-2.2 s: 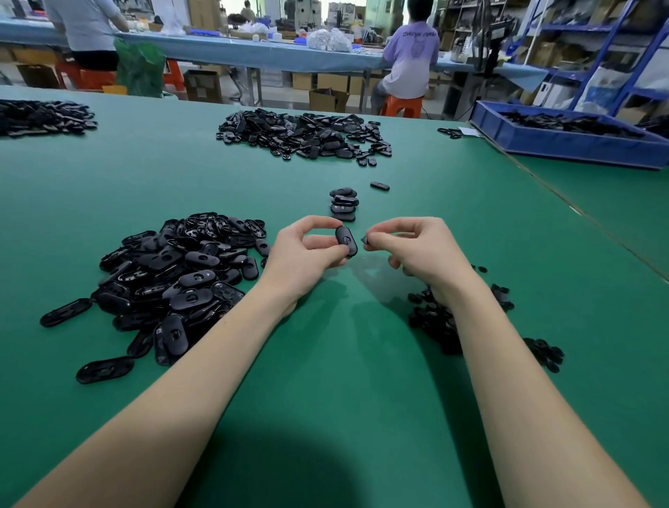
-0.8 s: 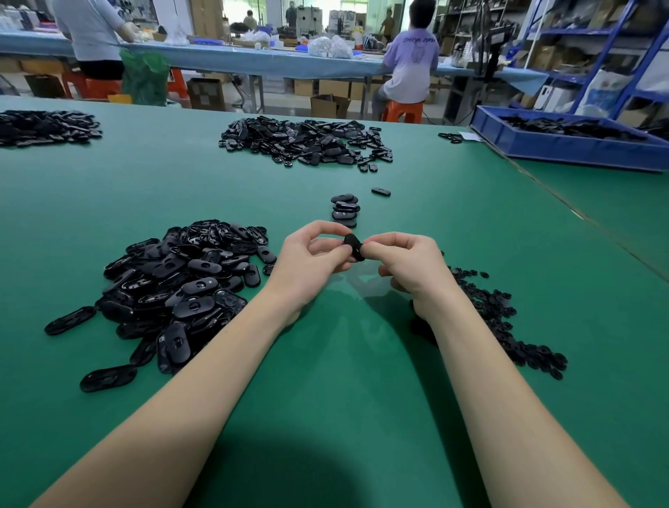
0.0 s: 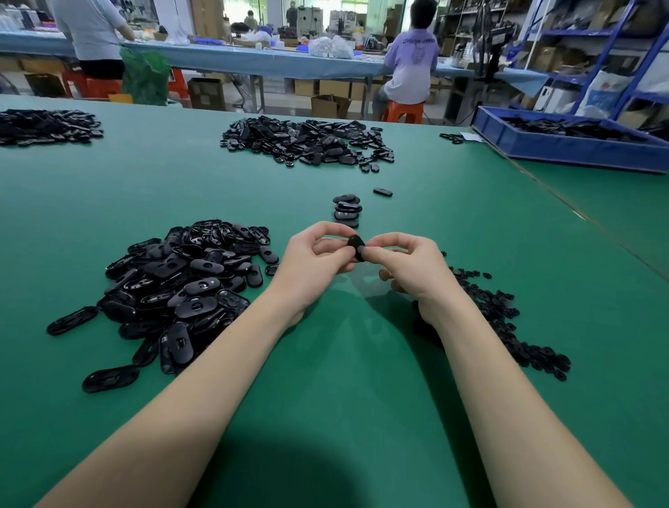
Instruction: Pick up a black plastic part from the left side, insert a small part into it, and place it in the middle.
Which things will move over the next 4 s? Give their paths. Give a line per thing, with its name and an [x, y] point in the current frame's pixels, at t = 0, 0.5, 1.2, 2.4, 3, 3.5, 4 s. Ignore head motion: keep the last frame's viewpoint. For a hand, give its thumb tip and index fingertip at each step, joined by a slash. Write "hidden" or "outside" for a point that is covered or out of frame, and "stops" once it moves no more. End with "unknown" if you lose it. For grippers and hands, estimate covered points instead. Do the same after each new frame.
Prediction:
black oval plastic shell: [356, 247] [357, 250] [349, 252] [352, 262] [355, 263] [350, 229] [350, 220]
left hand: [352, 253]/[353, 240] [348, 253]/[352, 242] [352, 257]/[346, 248] [349, 272]/[348, 257] [354, 271]/[352, 261] [349, 236]/[347, 227] [347, 230]/[338, 223]
right hand: [359, 250]/[368, 251] [358, 250]/[368, 253] [352, 254]/[361, 255] [359, 266]/[358, 261] [351, 267]/[362, 264] [351, 260]/[357, 254] [353, 264]/[354, 267]

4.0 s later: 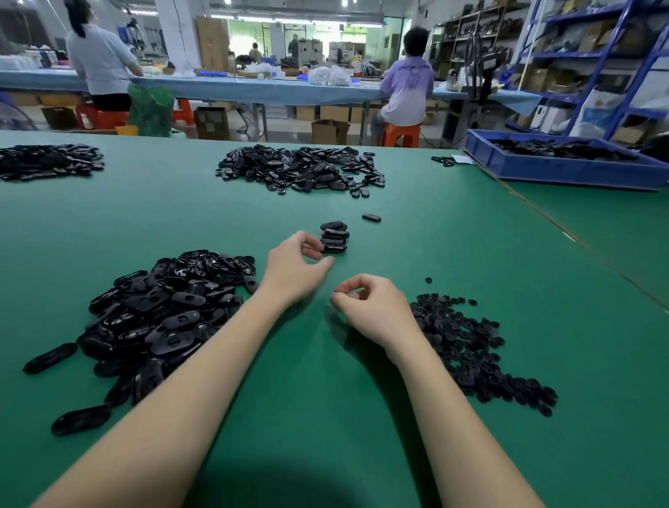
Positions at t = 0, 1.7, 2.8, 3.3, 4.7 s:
black oval plastic shell: hidden [333, 272] [347, 285] [350, 289] [348, 294]
left hand: [330, 258]/[322, 251] [330, 300]/[335, 298] [338, 291]/[342, 282] [341, 296]/[345, 285] [346, 302]/[346, 287]
right hand: [335, 294]/[336, 296] [333, 269]/[337, 266] [391, 325]/[391, 320] [390, 337]/[393, 332] [354, 296]/[357, 298]

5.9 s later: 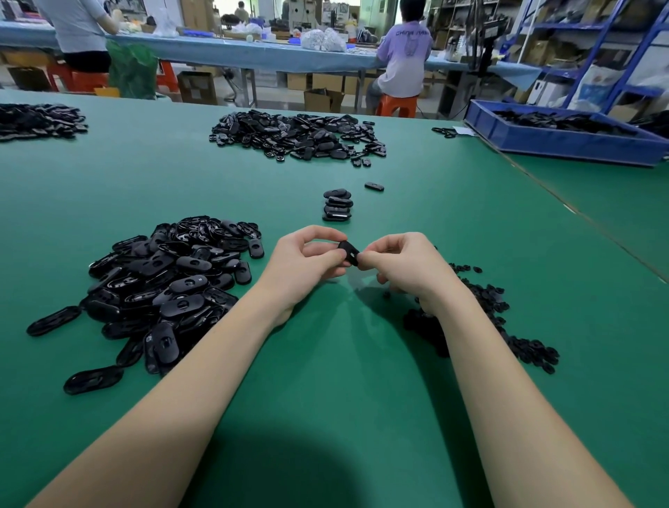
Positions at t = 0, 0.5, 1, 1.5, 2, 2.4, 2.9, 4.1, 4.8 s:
black oval plastic shell: [348, 252] [349, 253] [346, 253] [347, 255] [347, 256] [346, 254] [334, 228] [330, 206] [330, 206]
left hand: [342, 255]/[345, 243] [345, 259]/[346, 249] [343, 260]/[338, 247] [348, 264]/[346, 253] [347, 264]/[345, 255] [342, 261]/[344, 247] [335, 237]/[338, 220] [351, 258]/[350, 257] [324, 261]/[311, 251]
right hand: [359, 257]/[362, 261] [356, 255]/[359, 260] [350, 250]/[362, 259] [352, 258]/[361, 263] [351, 260]/[361, 261] [348, 263]/[359, 256] [405, 278]/[397, 276] [360, 253]/[364, 265] [337, 276]/[346, 284]

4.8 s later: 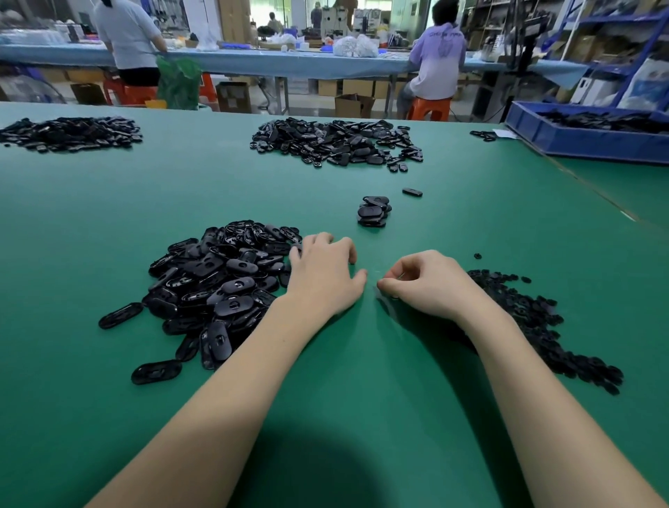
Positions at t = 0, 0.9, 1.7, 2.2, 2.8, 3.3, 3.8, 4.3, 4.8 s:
black oval plastic shell: hidden [366, 272] [389, 258] [393, 262] [397, 259] [395, 254] [398, 252] [397, 252] [389, 261]
left hand: [366, 267]/[352, 256] [367, 269]/[374, 255] [383, 265]/[386, 249] [385, 269]/[391, 252] [392, 269]/[398, 247] [391, 262]/[395, 244] [393, 260]/[393, 242] [393, 261]/[392, 242] [390, 268]/[388, 256]
right hand: [379, 281]/[388, 290] [387, 276]/[392, 286] [454, 280]/[455, 282] [448, 280]/[448, 281] [402, 257]/[414, 251] [399, 251]/[409, 252] [400, 252]/[405, 253] [401, 252]/[404, 247] [396, 263]/[397, 258]

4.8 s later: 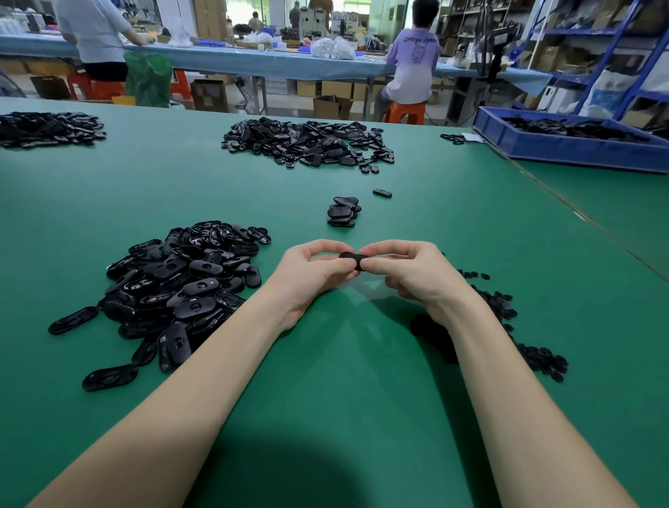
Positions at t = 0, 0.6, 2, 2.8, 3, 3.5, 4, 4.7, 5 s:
black oval plastic shell: [353, 260] [349, 260] [342, 208] hidden hidden hidden hidden hidden hidden
black oval plastic shell: hidden hidden hidden hidden [271, 241] [340, 242] [369, 262] [367, 252] [364, 252]
left hand: [355, 267]/[353, 255] [350, 270]/[349, 258] [344, 202]/[342, 199] [267, 237]/[270, 223] [263, 238]/[266, 230] [338, 240]/[339, 244] [362, 251]/[369, 246] [354, 251]/[355, 246] [351, 251]/[352, 245]
right hand: [360, 262]/[362, 257] [356, 263]/[362, 261] [364, 245]/[366, 247] [349, 253]/[352, 253] [349, 254]/[353, 256] [354, 252]/[359, 255] [431, 264]/[426, 266] [410, 259]/[412, 263] [400, 249]/[400, 248]

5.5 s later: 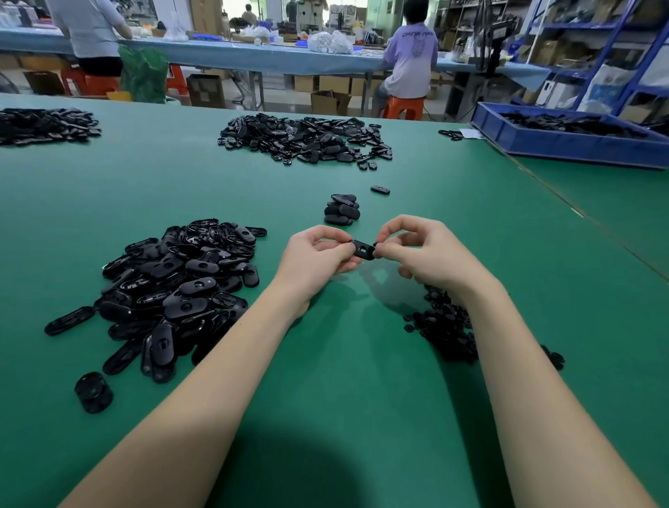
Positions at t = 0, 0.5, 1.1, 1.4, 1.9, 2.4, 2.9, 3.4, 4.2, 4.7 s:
black oval plastic shell: [363, 250] [367, 250] [370, 249] [368, 249] [366, 251] [363, 252] [361, 245] [341, 214] [335, 219] [335, 219]
left hand: [351, 249]/[350, 244] [362, 249]/[358, 243] [368, 254]/[362, 246] [365, 251]/[361, 242] [362, 258]/[361, 247] [361, 258]/[359, 248] [355, 257]/[355, 244] [337, 218]/[335, 204] [269, 230]/[246, 204] [262, 239]/[247, 227]
right hand: [378, 246]/[379, 246] [379, 250]/[375, 248] [374, 252]/[383, 251] [369, 248]/[383, 247] [368, 255]/[377, 256] [367, 257]/[380, 258] [377, 236]/[382, 238] [386, 235]/[386, 238] [345, 260]/[346, 265] [328, 266]/[329, 272]

